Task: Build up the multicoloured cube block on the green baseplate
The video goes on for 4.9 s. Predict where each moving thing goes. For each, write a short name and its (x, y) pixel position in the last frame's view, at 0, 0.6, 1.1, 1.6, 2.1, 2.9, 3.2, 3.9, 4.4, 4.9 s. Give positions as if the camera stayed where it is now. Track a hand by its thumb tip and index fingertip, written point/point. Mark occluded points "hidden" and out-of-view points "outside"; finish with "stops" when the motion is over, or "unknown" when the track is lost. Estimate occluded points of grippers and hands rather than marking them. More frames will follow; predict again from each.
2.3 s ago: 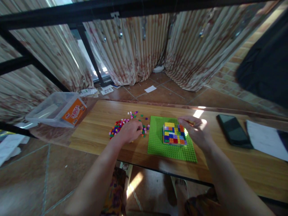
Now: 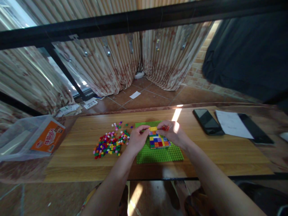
small yellow cube brick: (119, 154) (119, 154) (119, 154) (120, 154) (130, 137) (153, 131) (156, 130) hidden hidden hidden
left hand: (149, 130)/(151, 128) (134, 129)/(136, 128) (118, 150)/(122, 149) (118, 155)/(122, 155) (131, 139)/(133, 140) (154, 132)/(155, 135) (154, 132)/(156, 133) (153, 132)/(153, 127) (151, 131)/(151, 127) (148, 126)/(150, 125)
right hand: (157, 131)/(158, 131) (163, 126)/(163, 127) (162, 126)/(161, 127) (160, 126)/(160, 128) (159, 127)/(158, 129) (160, 127)/(157, 128) (160, 127)/(158, 129) (156, 128)/(156, 126) (158, 124)/(157, 125) (151, 131)/(148, 127)

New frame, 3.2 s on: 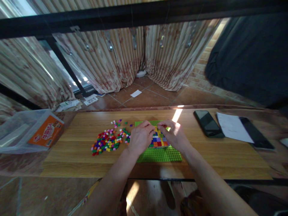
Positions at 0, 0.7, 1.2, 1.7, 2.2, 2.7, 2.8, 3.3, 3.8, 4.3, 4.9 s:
small coloured cube brick: hidden hidden hidden hidden hidden hidden hidden (110, 149) (114, 144) (129, 140) (157, 126)
left hand: (154, 131)/(155, 132) (153, 132)/(153, 126) (150, 131)/(150, 126) (148, 125)/(150, 124) (122, 133)/(123, 136) (104, 155)/(107, 154) (106, 154)/(109, 152) (110, 151)/(109, 154) (114, 145)/(114, 148) (129, 141)/(129, 143) (138, 140)/(141, 139)
right hand: (160, 126)/(157, 128) (155, 127)/(155, 125) (158, 124)/(157, 124) (151, 130)/(148, 126) (136, 144)/(135, 145) (127, 147)/(127, 147) (127, 147)/(127, 146) (126, 146)/(125, 147) (124, 146)/(121, 147) (128, 141)/(128, 141) (159, 127)/(157, 125)

